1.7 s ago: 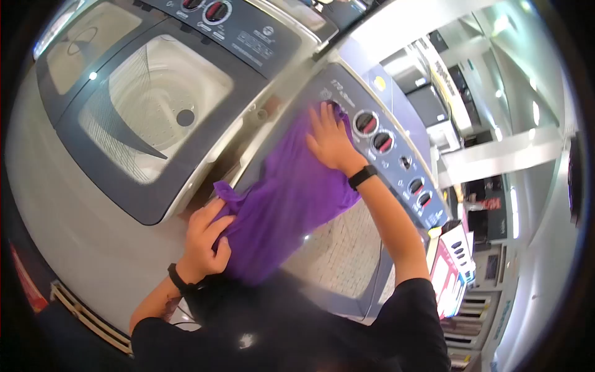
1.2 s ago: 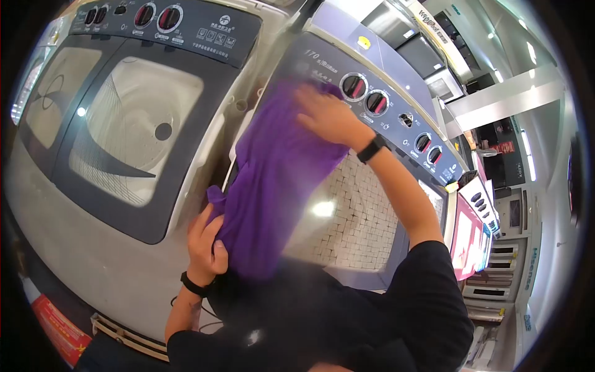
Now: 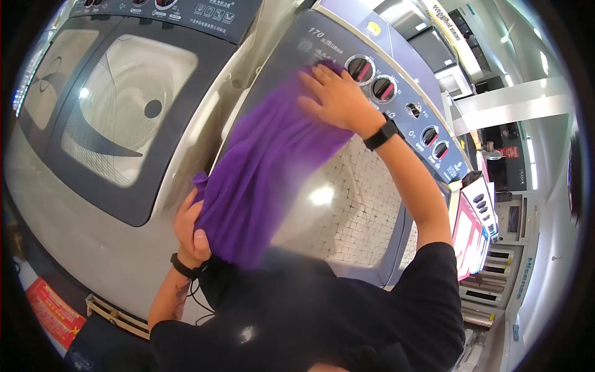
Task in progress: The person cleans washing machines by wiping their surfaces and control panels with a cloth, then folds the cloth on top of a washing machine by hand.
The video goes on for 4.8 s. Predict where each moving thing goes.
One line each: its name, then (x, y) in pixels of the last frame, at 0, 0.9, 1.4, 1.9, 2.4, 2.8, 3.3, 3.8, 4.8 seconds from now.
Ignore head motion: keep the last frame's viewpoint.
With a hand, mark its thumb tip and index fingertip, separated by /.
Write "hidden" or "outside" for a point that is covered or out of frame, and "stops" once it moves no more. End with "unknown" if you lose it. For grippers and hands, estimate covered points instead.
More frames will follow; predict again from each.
purple cloth: (268, 166) (263, 167) (247, 156) (285, 173) (325, 230) (335, 239) (334, 234) (338, 237) (370, 250)
left hand: (202, 230)/(202, 201) (201, 233)/(201, 202) (199, 234)/(198, 199) (208, 217)/(207, 180) (264, 249)/(267, 210) (268, 249)/(275, 216) (275, 253)/(277, 227) (303, 256)/(305, 227) (352, 265)/(359, 240)
right hand: (305, 100)/(306, 74) (310, 102)/(309, 76) (256, 71)/(256, 53) (353, 135)/(363, 113) (359, 277)/(376, 259) (359, 268)/(376, 249) (355, 263)/(367, 236) (356, 241)/(360, 221) (387, 242)/(385, 234)

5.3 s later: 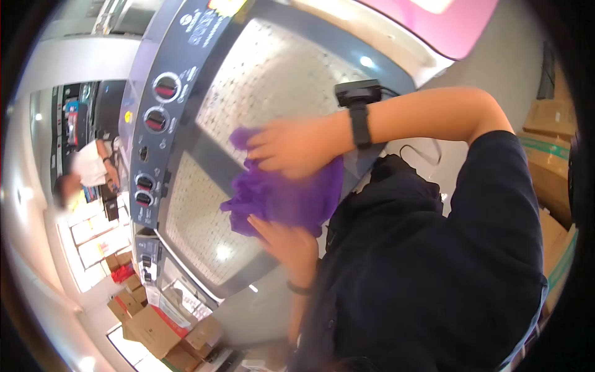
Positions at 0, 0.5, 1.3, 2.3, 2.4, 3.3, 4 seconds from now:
purple cloth: (286, 191) (349, 142) (298, 204) (290, 213) (272, 206) (306, 200) (333, 200)
left hand: (293, 227)/(272, 218) (353, 188)/(333, 173) (309, 222)/(267, 214) (275, 253)/(277, 249) (258, 254)/(251, 253) (290, 261)/(280, 241) (284, 235)/(283, 223)
right hand: (284, 173)/(266, 167) (402, 150)/(388, 116) (333, 208)/(315, 187) (344, 180)/(344, 179) (322, 180)/(321, 179) (357, 190)/(343, 187) (393, 153)/(376, 145)

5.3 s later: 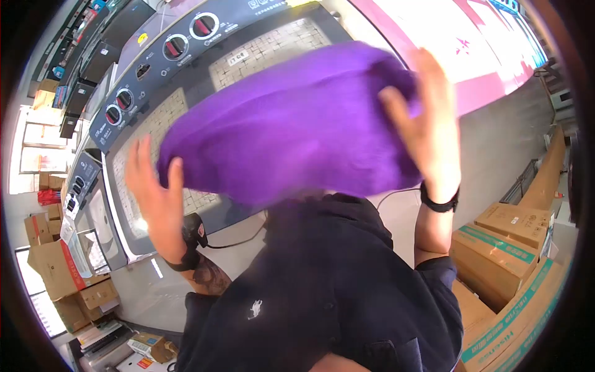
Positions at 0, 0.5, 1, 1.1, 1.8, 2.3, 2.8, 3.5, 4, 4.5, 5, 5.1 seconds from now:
purple cloth: (293, 128) (276, 136) (266, 154) (258, 156) (296, 145) (267, 165) (267, 167) (191, 209) (199, 214) (200, 215) (197, 223) (201, 232)
left hand: (172, 159)/(147, 139) (248, 210)/(244, 192) (235, 205)/(213, 181) (226, 201)/(203, 179) (306, 199)/(294, 157) (247, 204)/(230, 183) (245, 225)/(230, 206) (168, 230)/(157, 217) (183, 249)/(174, 236) (171, 250)/(162, 241) (168, 258)/(162, 254) (167, 265)/(163, 261)
right hand: (393, 94)/(411, 52) (347, 159)/(344, 133) (315, 170)/(309, 143) (311, 172)/(303, 145) (357, 128)/(358, 104) (361, 126)/(363, 101) (359, 133)/(371, 108) (240, 192)/(241, 164) (286, 205)/(270, 188) (300, 194)/(293, 177) (305, 201)/(301, 195) (317, 206)/(307, 201)

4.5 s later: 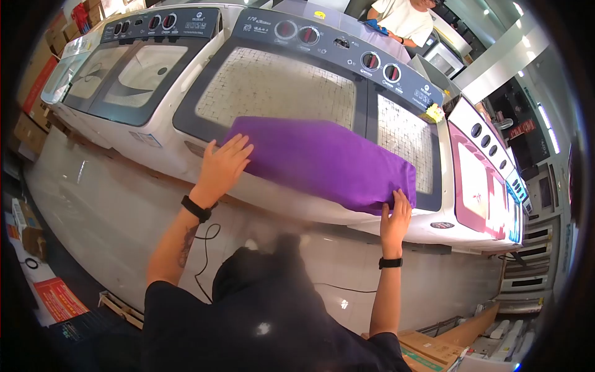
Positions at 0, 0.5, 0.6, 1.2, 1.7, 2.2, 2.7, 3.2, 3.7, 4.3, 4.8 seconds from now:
purple cloth: (321, 163) (325, 165) (330, 173) (349, 97) (325, 123) (284, 127) (276, 95) (275, 95) (267, 91) (261, 90) (256, 80)
left hand: (245, 161)/(251, 147) (248, 165)/(252, 155) (245, 168)/(249, 162) (255, 58)/(252, 52) (214, 124)/(215, 116) (180, 122)/(177, 108) (203, 53)/(204, 52) (199, 80)/(203, 70) (194, 79)/(199, 73) (191, 70)/(194, 65) (186, 67)/(190, 61)
right hand: (387, 206)/(396, 192) (396, 209)/(398, 204) (405, 214)/(405, 208) (445, 120)/(447, 118) (400, 169)/(398, 161) (407, 181)/(408, 176) (387, 112)/(391, 106) (360, 144)/(371, 134) (360, 149)/(372, 146) (357, 153)/(363, 143) (388, 124)/(387, 124)

